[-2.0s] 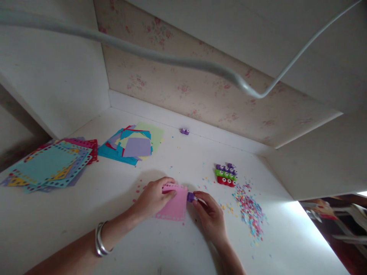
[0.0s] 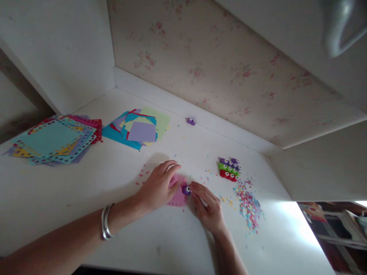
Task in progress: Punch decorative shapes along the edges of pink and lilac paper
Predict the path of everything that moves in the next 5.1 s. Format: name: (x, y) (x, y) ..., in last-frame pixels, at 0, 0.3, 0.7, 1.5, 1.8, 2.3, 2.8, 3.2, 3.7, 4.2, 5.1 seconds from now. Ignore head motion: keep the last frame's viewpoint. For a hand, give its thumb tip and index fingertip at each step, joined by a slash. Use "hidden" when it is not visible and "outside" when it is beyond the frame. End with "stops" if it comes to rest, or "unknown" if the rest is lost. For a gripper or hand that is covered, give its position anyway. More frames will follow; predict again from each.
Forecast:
purple craft punch: (186, 189) (185, 190) (182, 192) (181, 194) (184, 193) (203, 190) (237, 156) (231, 158) stops
purple craft punch: (193, 122) (193, 122) (193, 122) (193, 122) (193, 122) (193, 122) (193, 122) (193, 122) (193, 122) (196, 137) (192, 182)
left hand: (177, 180)/(182, 169) (176, 190)/(184, 182) (178, 189)/(183, 187) (179, 189)/(182, 187) (178, 191)/(182, 188) (176, 190)/(182, 185) (175, 188)/(183, 181) (175, 188)/(182, 181) (175, 184)/(177, 173) (171, 184)/(176, 180) (176, 180)/(179, 178)
right hand: (195, 195)/(188, 189) (193, 194)/(186, 189) (192, 197)/(185, 192) (192, 195)/(184, 194) (192, 196)/(187, 193) (207, 192)/(205, 188) (237, 156)/(237, 153) (234, 155)/(230, 153) (196, 129)/(193, 122) (198, 136)/(196, 134) (195, 185)/(193, 179)

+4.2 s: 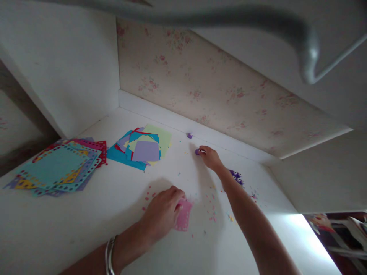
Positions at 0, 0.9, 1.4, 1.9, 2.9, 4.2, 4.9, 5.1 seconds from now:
purple craft punch: (198, 152) (200, 202) (199, 203) (199, 202) (193, 207) (192, 209) (195, 208) (209, 207)
left hand: (178, 206)/(183, 201) (184, 202)/(186, 200) (183, 202)/(186, 199) (184, 202)/(186, 198) (189, 223)/(193, 204) (190, 223)/(193, 205) stops
right hand: (200, 151)/(198, 150) (203, 206)/(200, 199) (204, 208)/(200, 202) (203, 209)/(200, 203) (203, 214)/(196, 212) (201, 217)/(193, 213) (200, 215)/(196, 211) (213, 211)/(211, 204)

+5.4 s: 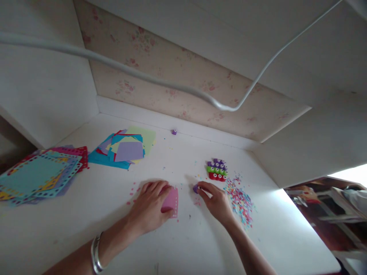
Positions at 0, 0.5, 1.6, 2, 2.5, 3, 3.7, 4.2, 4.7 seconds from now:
purple craft punch: (196, 189) (214, 158) (213, 159) (213, 159) hidden hidden (213, 160) stops
purple craft punch: (174, 132) (174, 132) (174, 132) (174, 132) (174, 132) (175, 139) (181, 183) (181, 186) (180, 187)
left hand: (171, 211)/(173, 190) (170, 210)/(174, 189) (171, 210)/(174, 189) (171, 211)/(174, 190) (166, 198)/(169, 184) (161, 198)/(167, 196) (167, 187)/(170, 187) stops
right hand: (200, 189)/(199, 185) (216, 158)/(215, 154) (214, 158)/(212, 157) (215, 158)/(214, 157) (181, 140)/(178, 134) (172, 138)/(173, 136) (183, 188)/(182, 180) (183, 191)/(182, 184) (182, 192)/(180, 185)

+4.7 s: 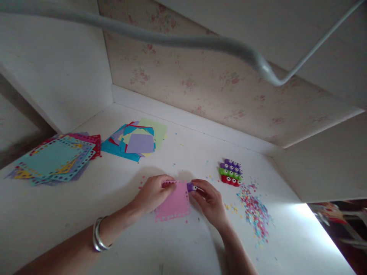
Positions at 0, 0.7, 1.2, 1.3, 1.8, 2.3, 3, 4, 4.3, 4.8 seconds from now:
pink paper square: (173, 202) (176, 203) (177, 202) (176, 201) (175, 201) (176, 194) (175, 196) (183, 184) (184, 182) (182, 176)
purple craft punch: (191, 187) (185, 190) (183, 191) (182, 190) (185, 191) (212, 189) (225, 160) (228, 161) stops
left hand: (176, 184)/(178, 188) (176, 192)/(180, 185) (178, 204)/(182, 189) (179, 204)/(182, 190) (176, 204)/(179, 189) (173, 195)/(176, 185) (168, 193)/(169, 183) (176, 184)/(176, 174) (177, 183)/(176, 182) (176, 179)/(173, 182)
right hand: (193, 193)/(191, 186) (194, 194)/(186, 189) (191, 197)/(183, 192) (190, 199)/(181, 192) (187, 194)/(183, 187) (215, 191)/(212, 184) (228, 160)/(223, 154) (193, 186)/(195, 176) (201, 182)/(201, 176) (236, 182)/(230, 185)

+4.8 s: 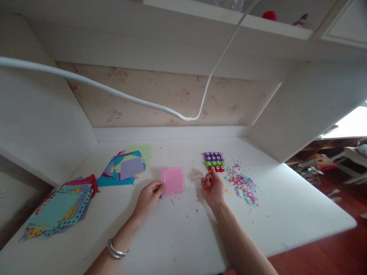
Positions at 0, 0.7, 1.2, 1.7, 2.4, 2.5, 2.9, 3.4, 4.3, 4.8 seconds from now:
pink paper square: (172, 181) (173, 182) (173, 181) (173, 182) (173, 181) (173, 181) (159, 180) (41, 195) (63, 204) (63, 204)
pink paper confetti: (145, 203) (145, 203) (145, 203) (145, 203) (145, 203) (145, 203) (145, 203) (145, 203) (145, 203) (155, 199)
left hand: (166, 184)/(166, 189) (165, 183)/(166, 189) (165, 182)/(165, 189) (165, 182)/(166, 190) (164, 183)/(166, 188) (165, 183)/(166, 188) (149, 185)/(150, 190) (22, 207)/(25, 203) (104, 215)/(109, 208) (91, 221)/(95, 212)
right hand: (212, 168)/(210, 172) (217, 170)/(219, 180) (223, 169)/(224, 178) (221, 169)/(221, 177) (217, 169)/(217, 178) (214, 169)/(215, 179) (206, 172)/(207, 184) (203, 174)/(204, 186) (165, 198)/(160, 194) (106, 231)/(108, 212)

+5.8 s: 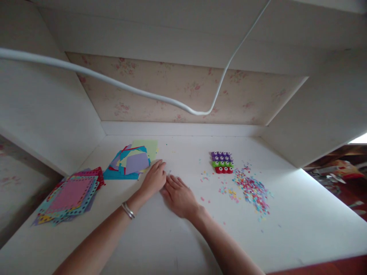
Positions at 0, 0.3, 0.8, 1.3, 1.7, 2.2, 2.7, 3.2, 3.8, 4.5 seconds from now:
pink paper confetti: (229, 192) (231, 193) (236, 193) (235, 194) (235, 194) (235, 194) (236, 196) (230, 193) stops
left hand: (162, 170)/(166, 164) (173, 153)/(172, 148) (185, 156)/(183, 150) (228, 187)/(227, 180) (199, 170)/(200, 167) (202, 177)/(199, 168) (228, 189)/(228, 185) (167, 190)/(164, 181) (219, 210)/(218, 198) (185, 182)/(185, 179)
right hand: (166, 191)/(164, 181) (198, 186)/(199, 177) (215, 189)/(211, 181) (227, 185)/(220, 179) (242, 187)/(236, 184) (237, 175)/(234, 168) (222, 171)/(223, 167) (219, 168)/(221, 166) (222, 172)/(220, 169) (202, 198)/(196, 190)

